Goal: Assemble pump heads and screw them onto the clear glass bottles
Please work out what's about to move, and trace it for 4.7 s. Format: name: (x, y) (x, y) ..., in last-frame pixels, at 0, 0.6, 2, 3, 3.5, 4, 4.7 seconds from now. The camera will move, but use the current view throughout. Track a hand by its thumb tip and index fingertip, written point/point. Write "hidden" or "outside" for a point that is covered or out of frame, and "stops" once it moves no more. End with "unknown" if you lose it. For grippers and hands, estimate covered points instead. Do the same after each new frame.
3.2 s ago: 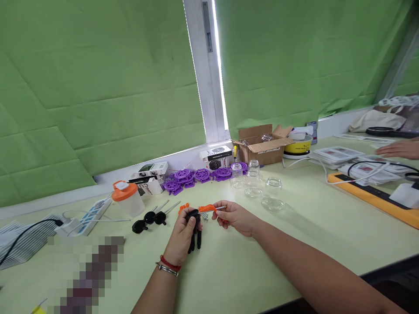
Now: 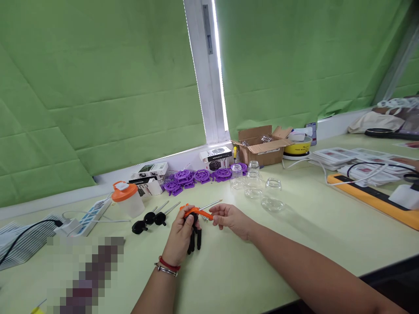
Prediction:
black pump head with metal nozzle: (193, 217) (182, 214) (207, 228) (213, 231) stops
orange trigger lever: (200, 212) (191, 208) (217, 225) (223, 228) (224, 230) stops
thin metal spring: hidden (205, 216) (223, 189) (212, 212) (210, 217) (210, 218) (209, 223)
left hand: (192, 214)/(195, 208) (181, 210)/(183, 205) (210, 223)/(212, 218) (217, 229)/(218, 222) (217, 231)/(219, 225) (217, 230)/(218, 226) (218, 230)/(222, 222)
right hand: (212, 217)/(210, 212) (210, 215)/(206, 219) (228, 181)/(230, 180) (212, 203)/(213, 201) (210, 209)/(211, 208) (211, 213)/(211, 211) (213, 222)/(208, 225)

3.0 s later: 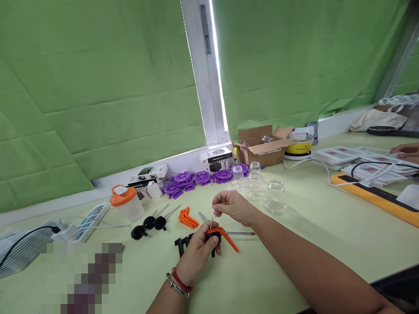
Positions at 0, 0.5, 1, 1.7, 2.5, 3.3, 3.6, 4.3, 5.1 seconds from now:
black pump head with metal nozzle: (214, 237) (215, 239) (215, 240) (215, 240) (215, 240) (196, 223) (181, 220) (179, 220) (189, 220)
orange trigger lever: (225, 234) (226, 236) (226, 238) (227, 239) (226, 238) (204, 217) (188, 211) (186, 210) (194, 211)
thin metal spring: (213, 217) (211, 222) (211, 223) (210, 229) hidden hidden hidden hidden hidden
black plastic pump tube: (200, 244) (200, 244) (200, 244) (200, 244) (200, 244) (200, 244) (200, 244) (206, 238) (199, 232)
left hand: (218, 235)/(220, 227) (219, 237)/(221, 230) (219, 236)/(220, 231) (220, 236)/(223, 227) (220, 237)/(223, 232) (196, 219)/(197, 211) (179, 213)/(178, 209) (178, 214)/(179, 211) (188, 214)/(191, 216)
right hand: (213, 208)/(214, 206) (211, 214)/(212, 212) (212, 218)/(213, 215) (214, 228)/(209, 231) (215, 228)/(211, 233) (226, 187)/(223, 186) (214, 215)/(211, 210) (211, 242)/(207, 238) (208, 242)/(208, 239)

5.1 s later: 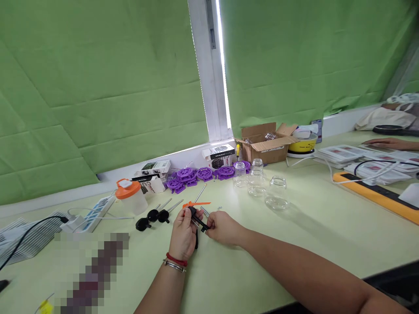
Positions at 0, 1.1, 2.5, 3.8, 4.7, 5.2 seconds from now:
black pump head with metal nozzle: (192, 213) (193, 213) (197, 211) (204, 206) (202, 209) (203, 210)
orange trigger lever: (197, 204) (200, 205) (203, 202) (210, 198) stops
black plastic pump tube: (202, 225) (201, 224) (205, 221) (214, 214) stops
left hand: (191, 207)/(193, 209) (193, 208)/(195, 208) (198, 210)/(200, 207) (208, 206)/(210, 206) (206, 208)/(209, 209) (207, 209)/(210, 210)
right hand: (210, 234)/(210, 232) (208, 232)/(209, 230) (213, 228)/(214, 225) (223, 221)/(224, 221) (221, 223)/(222, 224) (221, 223)/(222, 224)

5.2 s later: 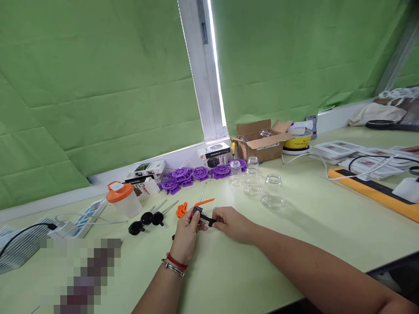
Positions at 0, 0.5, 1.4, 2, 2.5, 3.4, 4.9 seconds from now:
black pump head with metal nozzle: (197, 212) (192, 210) (191, 208) (191, 208) (193, 204) (198, 202) (198, 209)
orange trigger lever: (204, 202) (198, 203) (185, 210) (185, 206) (192, 209) hidden hidden
left hand: (201, 211)/(204, 211) (192, 209)/(186, 200) (193, 208)/(189, 203) (195, 208)/(192, 202) (200, 211)/(192, 197) (220, 231)/(196, 194) (218, 227)/(197, 198)
right hand: (216, 225)/(217, 226) (207, 230)/(208, 226) (206, 228)/(206, 223) (205, 226)/(208, 222) (205, 222)/(209, 219) (208, 218)/(211, 219) (228, 196)/(227, 196)

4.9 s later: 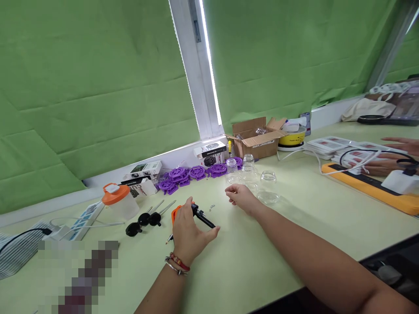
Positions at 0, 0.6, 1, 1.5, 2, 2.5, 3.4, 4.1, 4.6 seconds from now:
black pump head with metal nozzle: (194, 208) (194, 209) (194, 210) (189, 214) (191, 217) (192, 219) stops
black plastic pump tube: (207, 222) (206, 221) (205, 222) (198, 225) (200, 231) (200, 232) stops
small metal pin: (212, 207) (212, 207) (211, 207) (200, 216) (199, 218) hidden hidden hidden hidden
left hand: (215, 225)/(193, 197) (214, 226)/(194, 199) (213, 227)/(194, 200) (206, 231)/(189, 199) (207, 240)/(192, 203) (208, 241)/(195, 205) (210, 245)/(199, 209) stops
right hand: (224, 194)/(223, 195) (215, 205)/(212, 205) (215, 205)/(213, 207) (205, 217)/(203, 219) (205, 224)/(203, 225) (206, 227)/(205, 227) (207, 227)/(206, 228) (207, 228)/(205, 229) (206, 225)/(205, 227)

